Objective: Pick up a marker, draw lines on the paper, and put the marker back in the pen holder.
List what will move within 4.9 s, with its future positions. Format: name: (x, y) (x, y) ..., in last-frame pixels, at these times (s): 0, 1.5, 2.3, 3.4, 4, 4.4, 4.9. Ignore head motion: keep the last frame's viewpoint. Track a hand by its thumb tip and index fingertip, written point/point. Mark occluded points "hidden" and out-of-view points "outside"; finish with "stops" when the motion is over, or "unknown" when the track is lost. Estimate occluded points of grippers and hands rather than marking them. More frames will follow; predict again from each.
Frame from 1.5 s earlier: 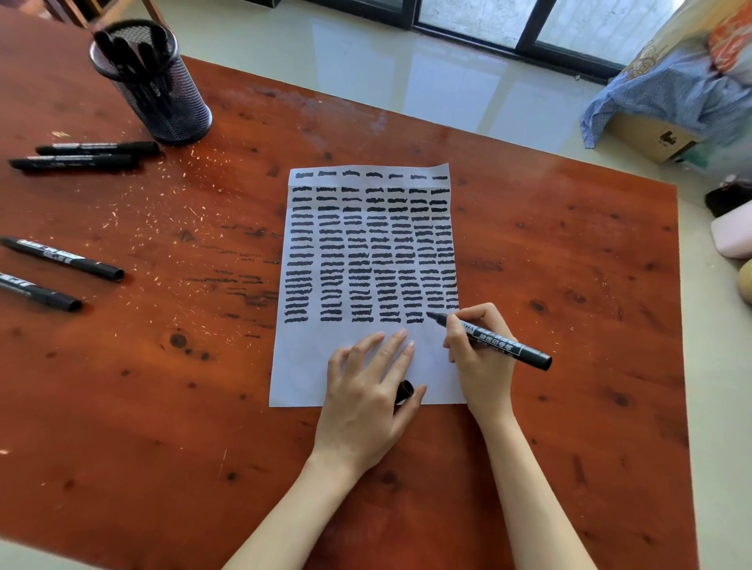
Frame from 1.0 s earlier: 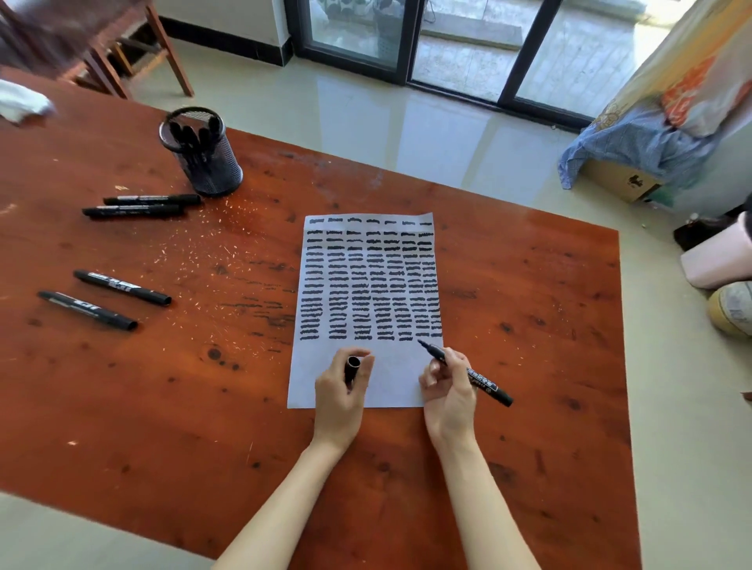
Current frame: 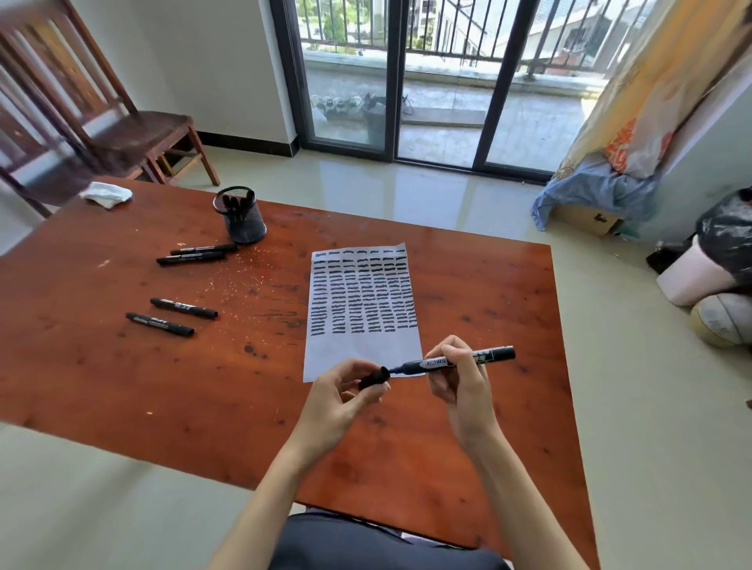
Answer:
black marker: (452, 361) (255, 291) (218, 177) hidden hidden hidden hidden
black marker: (160, 324) (160, 324) (160, 324) (160, 314) (314, 342) (409, 363) (426, 341)
left hand: (389, 388)/(385, 376) (244, 318)/(259, 328) (179, 299)/(188, 293) (139, 344)/(150, 344) (273, 352)/(283, 341) (378, 374)/(358, 378) (404, 355)/(385, 374)
right hand: (439, 350)/(436, 364) (241, 256)/(246, 274) (214, 168)/(225, 170) (169, 324)/(176, 320) (313, 319)/(302, 319) (421, 328)/(419, 356) (428, 318)/(440, 338)

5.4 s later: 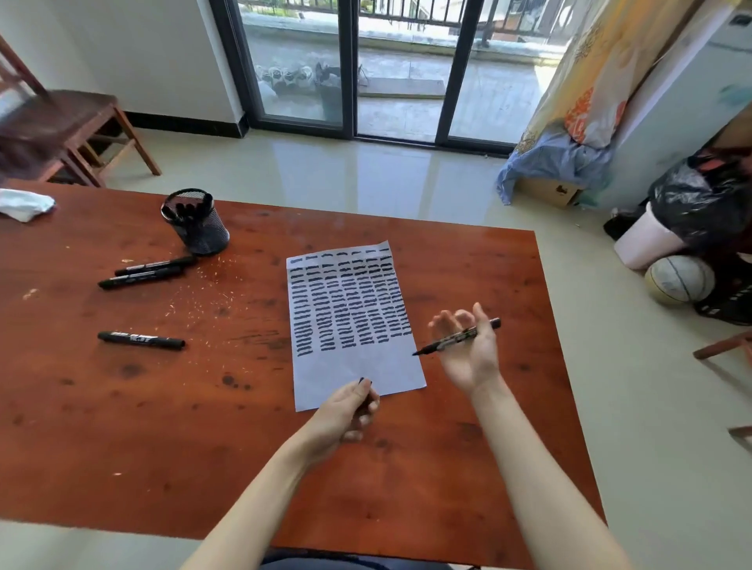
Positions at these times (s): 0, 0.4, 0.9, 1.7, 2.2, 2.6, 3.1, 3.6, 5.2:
black marker: (458, 337) (428, 349) (436, 351) (435, 343) (432, 345) (431, 345) (432, 344) (435, 344) (445, 355)
left hand: (370, 378)/(373, 399) (399, 376)/(396, 383) (403, 381)/(398, 357) (403, 378)/(397, 354) (403, 378)/(397, 354) (404, 379)/(398, 354) (403, 379)/(398, 354) (403, 379)/(398, 355) (391, 369)/(394, 366)
right hand: (473, 303)/(462, 319) (435, 341)/(416, 334) (435, 344)/(420, 333) (409, 326)/(413, 339) (408, 327)/(412, 339) (408, 327)/(413, 342) (411, 327)/(417, 342) (413, 326)/(418, 342) (430, 339)/(425, 343)

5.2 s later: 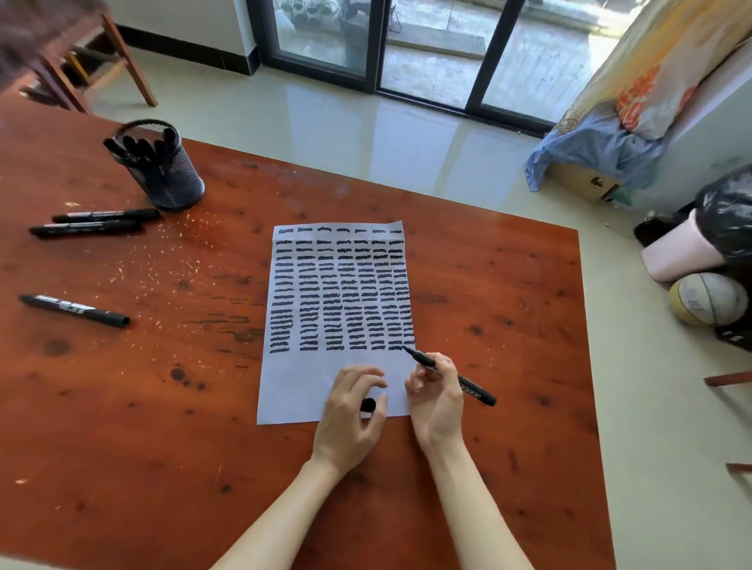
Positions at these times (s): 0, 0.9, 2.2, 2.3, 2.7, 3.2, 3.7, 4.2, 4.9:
black marker: (450, 376) (567, 496) (496, 491) (501, 494) (510, 504) (496, 495) (317, 383) (130, 282) (139, 144)
left hand: (382, 392)/(386, 386) (422, 519)/(422, 500) (442, 506)/(455, 470) (449, 508)/(456, 455) (451, 525)/(436, 502) (442, 511)/(431, 541) (287, 403)/(300, 386) (112, 307)/(119, 279) (41, 293)/(50, 284)
right hand: (436, 356)/(428, 362) (551, 466)/(516, 490) (625, 432)/(529, 419) (610, 428)/(585, 476) (619, 432)/(606, 517) (584, 415)/(595, 497) (393, 304)/(339, 349) (149, 275)/(138, 278) (121, 130)/(143, 139)

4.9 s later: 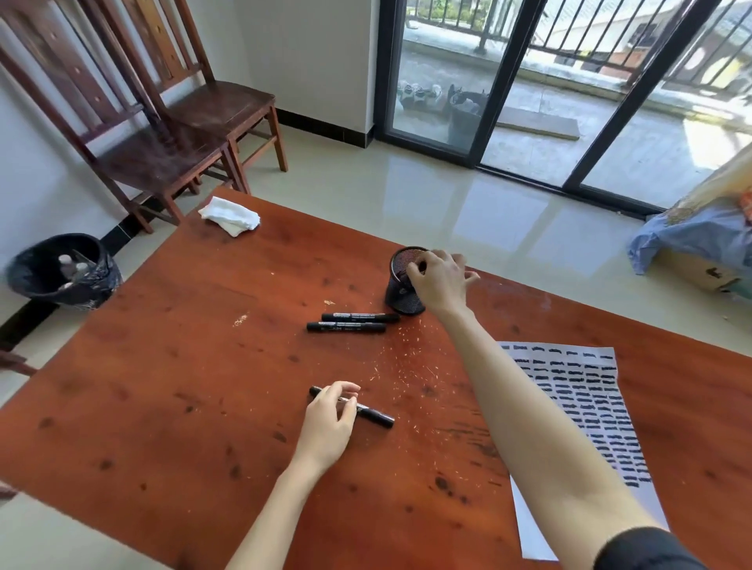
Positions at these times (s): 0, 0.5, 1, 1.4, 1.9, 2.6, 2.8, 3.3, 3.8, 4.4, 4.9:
black marker: (353, 408) (353, 408) (435, 408) (595, 515) outside outside outside (736, 515) (720, 515) (710, 501) (714, 503)
left hand: (352, 397)/(362, 392) (318, 387)/(327, 382) (370, 421)/(378, 413) (545, 515)/(543, 514) outside outside outside outside (661, 537)/(652, 512) (651, 537)/(651, 509) (648, 536)/(648, 506)
right hand: (412, 261)/(415, 263) (350, 392)/(361, 378) (423, 407)/(426, 406) (585, 510)/(603, 522) outside outside outside outside/(735, 508) (738, 511)/(689, 486) (669, 482)/(677, 480) (679, 478)/(690, 495)

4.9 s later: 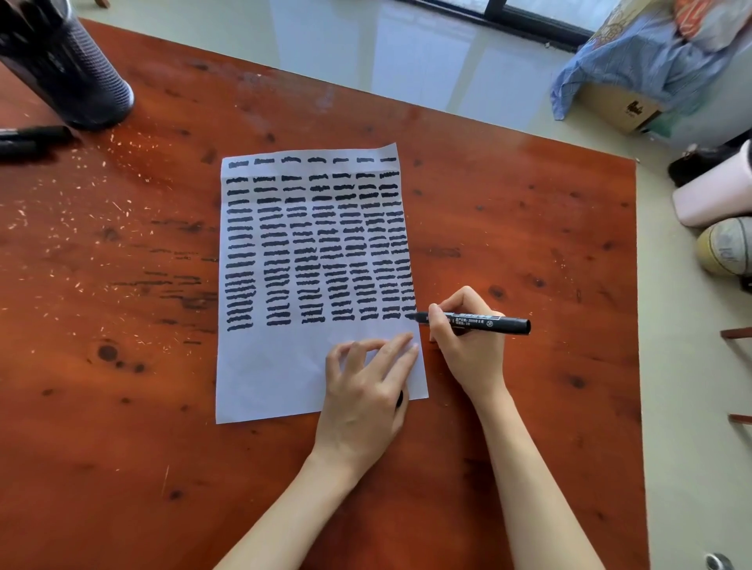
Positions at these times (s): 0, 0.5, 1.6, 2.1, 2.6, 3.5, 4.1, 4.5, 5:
black marker: (470, 322) (465, 321) (474, 322) (510, 328) (519, 388) outside (520, 522) (265, 530) (7, 370)
left hand: (397, 374)/(409, 341) (397, 373)/(411, 341) (397, 375)/(410, 342) (393, 362)/(398, 340) (381, 370)/(356, 353) outside (453, 552)/(461, 516) outside (21, 386)/(59, 407)
right hand: (433, 300)/(442, 318) (430, 302)/(439, 320) (441, 299)/(450, 320) (480, 296)/(480, 317) (492, 348)/(493, 372) (569, 503)/outside (696, 402)/(705, 518) (337, 331)/(376, 498) outside

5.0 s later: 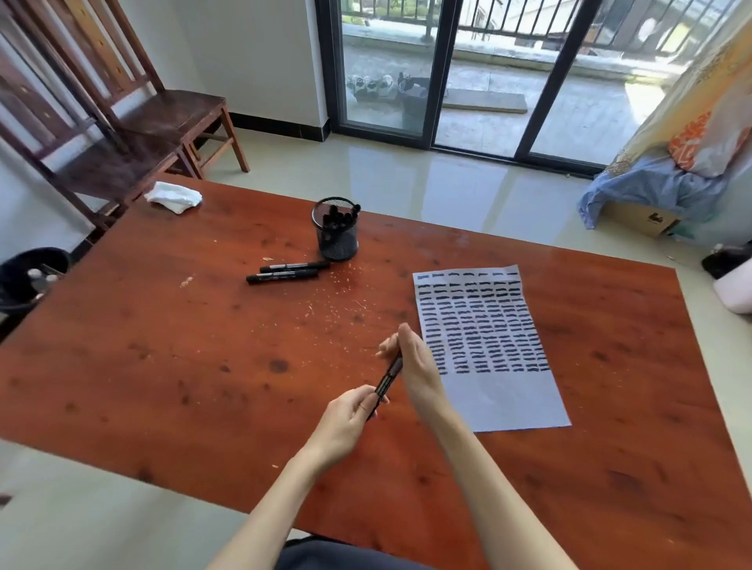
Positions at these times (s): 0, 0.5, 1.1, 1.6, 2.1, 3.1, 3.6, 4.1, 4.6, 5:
black marker: (389, 377) (347, 221) (335, 205) hidden hidden hidden hidden hidden hidden hidden
black marker: (282, 276) (282, 276) (282, 276) (291, 278) (336, 301) (566, 392) (558, 389) (637, 370) (529, 392) (485, 430)
left hand: (378, 391)/(386, 406) (302, 316)/(311, 306) (253, 335)/(264, 331) (279, 278)/(279, 264) (336, 303)/(333, 300) (549, 414)/(535, 426) (551, 406)/(545, 436) (514, 414)/(517, 446) (458, 417)/(453, 400) (452, 428)/(449, 397)
right hand: (397, 320)/(388, 352) (353, 209)/(353, 215) (335, 191)/(339, 195) (368, 215)/(375, 204) (399, 334)/(396, 322) (562, 363)/(589, 393) (546, 363)/(583, 390) (646, 346)/(662, 364) (547, 366)/(503, 370) (465, 432)/(469, 413)

